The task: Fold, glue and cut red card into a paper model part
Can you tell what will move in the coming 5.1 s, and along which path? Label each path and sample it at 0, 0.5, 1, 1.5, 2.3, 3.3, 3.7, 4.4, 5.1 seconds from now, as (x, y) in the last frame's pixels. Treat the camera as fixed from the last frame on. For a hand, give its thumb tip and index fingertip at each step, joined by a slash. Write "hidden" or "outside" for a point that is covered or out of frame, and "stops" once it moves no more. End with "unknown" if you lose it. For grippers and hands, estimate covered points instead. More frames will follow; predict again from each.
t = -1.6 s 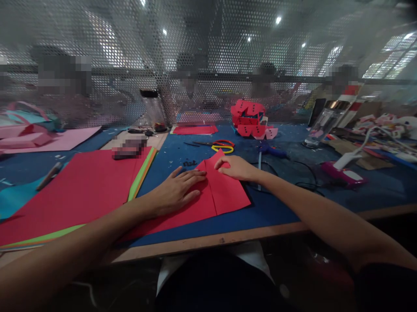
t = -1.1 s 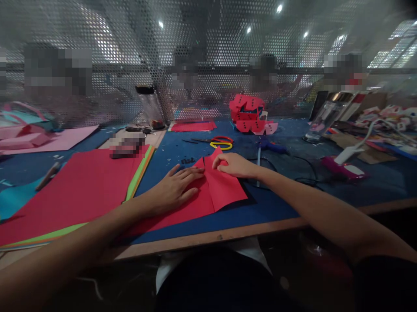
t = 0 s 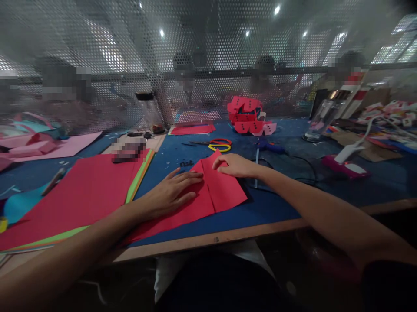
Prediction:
red card folded into a triangle: (194, 204) (194, 203) (195, 204) (195, 205) (196, 206) (195, 206) (196, 206) (198, 188) (197, 189)
rectangular red card strip: (222, 185) (223, 185) (224, 184) (223, 184) (223, 184) (222, 183) (223, 183) (222, 176) (221, 176)

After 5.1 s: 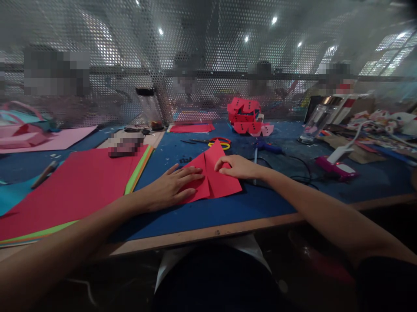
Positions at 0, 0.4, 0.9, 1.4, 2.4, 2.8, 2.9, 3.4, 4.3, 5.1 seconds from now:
left hand: (195, 191)/(206, 178) (195, 191)/(207, 177) (194, 189)/(204, 177) (193, 189)/(205, 178) (198, 195)/(210, 183) (198, 194)/(210, 183) (198, 194)/(210, 183) (198, 194)/(211, 185) (198, 195)/(211, 189) (198, 196)/(211, 191)
right hand: (222, 170)/(216, 171) (221, 170)/(216, 170) (220, 169)/(216, 167) (222, 172)/(215, 171) (223, 176)/(216, 176) (225, 177)/(217, 178) (225, 177)/(217, 178) (224, 179)/(217, 177) (226, 179)/(219, 179) (229, 183)/(219, 181)

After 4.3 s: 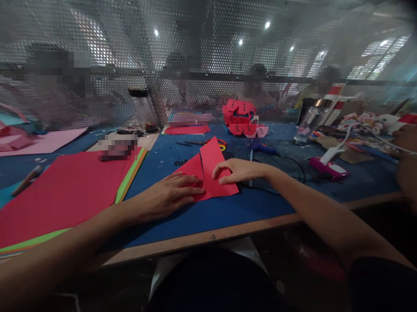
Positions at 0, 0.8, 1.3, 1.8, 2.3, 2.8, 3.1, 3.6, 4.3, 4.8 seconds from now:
red card folded into a triangle: (192, 182) (192, 181) (192, 180) (192, 181) (190, 177) (185, 176) (181, 176) (182, 179) (188, 192) (190, 194)
rectangular red card strip: (216, 171) (218, 171) (218, 171) (218, 170) (223, 139) (198, 106) (187, 117) (186, 127) stops
left hand: (193, 198)/(206, 192) (193, 200)/(206, 194) (193, 200)/(207, 196) (193, 200)/(207, 197) (193, 201)/(209, 196) (193, 200)/(208, 196) (195, 204)/(207, 198) (195, 200)/(207, 196) (180, 179)/(187, 178) (183, 182)/(191, 182)
right hand: (222, 182)/(214, 181) (224, 185)/(215, 183) (225, 189)/(213, 186) (229, 191)/(215, 189) (219, 158)/(216, 158) (181, 115)/(178, 114) (164, 116)/(168, 117) (174, 139)/(176, 143) (197, 162)/(195, 163) (193, 165)/(196, 165)

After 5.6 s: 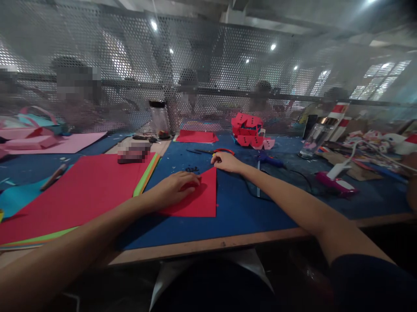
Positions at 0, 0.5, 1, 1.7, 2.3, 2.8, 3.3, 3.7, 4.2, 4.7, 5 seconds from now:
left hand: (195, 188)/(201, 187) (196, 185)/(200, 181) (196, 181)/(199, 177) (199, 177)/(203, 174) (203, 175)/(204, 175) (209, 171)/(205, 169) (200, 176)/(204, 173) (201, 175)/(203, 173) (193, 178)/(200, 174) (180, 182)/(188, 176) (173, 184)/(179, 178)
right hand: (217, 164)/(212, 165) (217, 163)/(212, 163) (211, 169)/(213, 168) (212, 172)/(214, 172) stops

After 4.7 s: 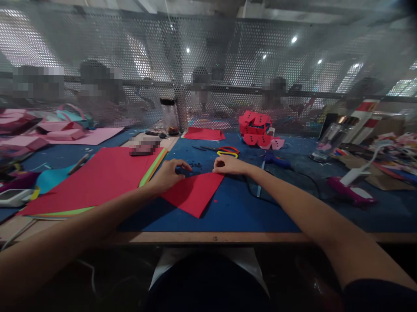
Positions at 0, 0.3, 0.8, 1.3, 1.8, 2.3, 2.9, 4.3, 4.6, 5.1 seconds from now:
red card folded into a triangle: (194, 192) (194, 191) (194, 192) (192, 192) (192, 191) (194, 192) (195, 194) (196, 178) stops
left hand: (182, 176)/(191, 171) (175, 177)/(182, 172) (161, 181)/(167, 174) (148, 184)/(157, 173) (146, 183)/(157, 174) (183, 180)/(183, 175) (186, 177)/(185, 174) (184, 191)/(188, 194) (186, 188)/(190, 191) (186, 188)/(188, 192)
right hand: (213, 171)/(216, 171) (213, 171)/(216, 171) (214, 172)/(216, 172) (213, 171)/(216, 171) (214, 171)/(216, 171) (213, 177)/(216, 174) (215, 174)/(214, 170) (217, 185)/(214, 188) stops

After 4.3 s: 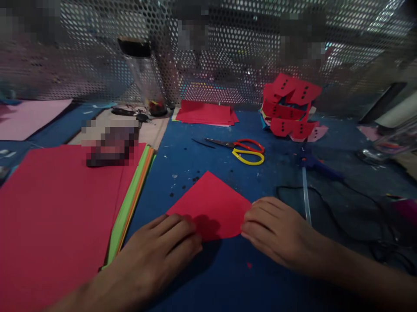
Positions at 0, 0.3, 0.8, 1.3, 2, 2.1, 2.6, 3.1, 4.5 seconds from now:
red card folded into a triangle: (210, 211) (212, 210) (213, 212) (217, 216) (218, 218) (217, 217) (218, 215) stops
left hand: (195, 245)/(202, 244) (198, 243)/(205, 241) (199, 245)/(201, 243) (203, 247)/(202, 246) (204, 248)/(202, 247) (204, 248)/(200, 244) (210, 242)/(199, 241) (209, 240)/(196, 241) (200, 236)/(181, 235)
right hand: (250, 232)/(242, 233) (250, 233)/(245, 232) (247, 235)/(245, 228) (248, 243)/(247, 235) (237, 244)/(239, 237) (236, 243)/(240, 237) (236, 236)/(246, 233) (235, 234)/(247, 232) (235, 231)/(247, 232)

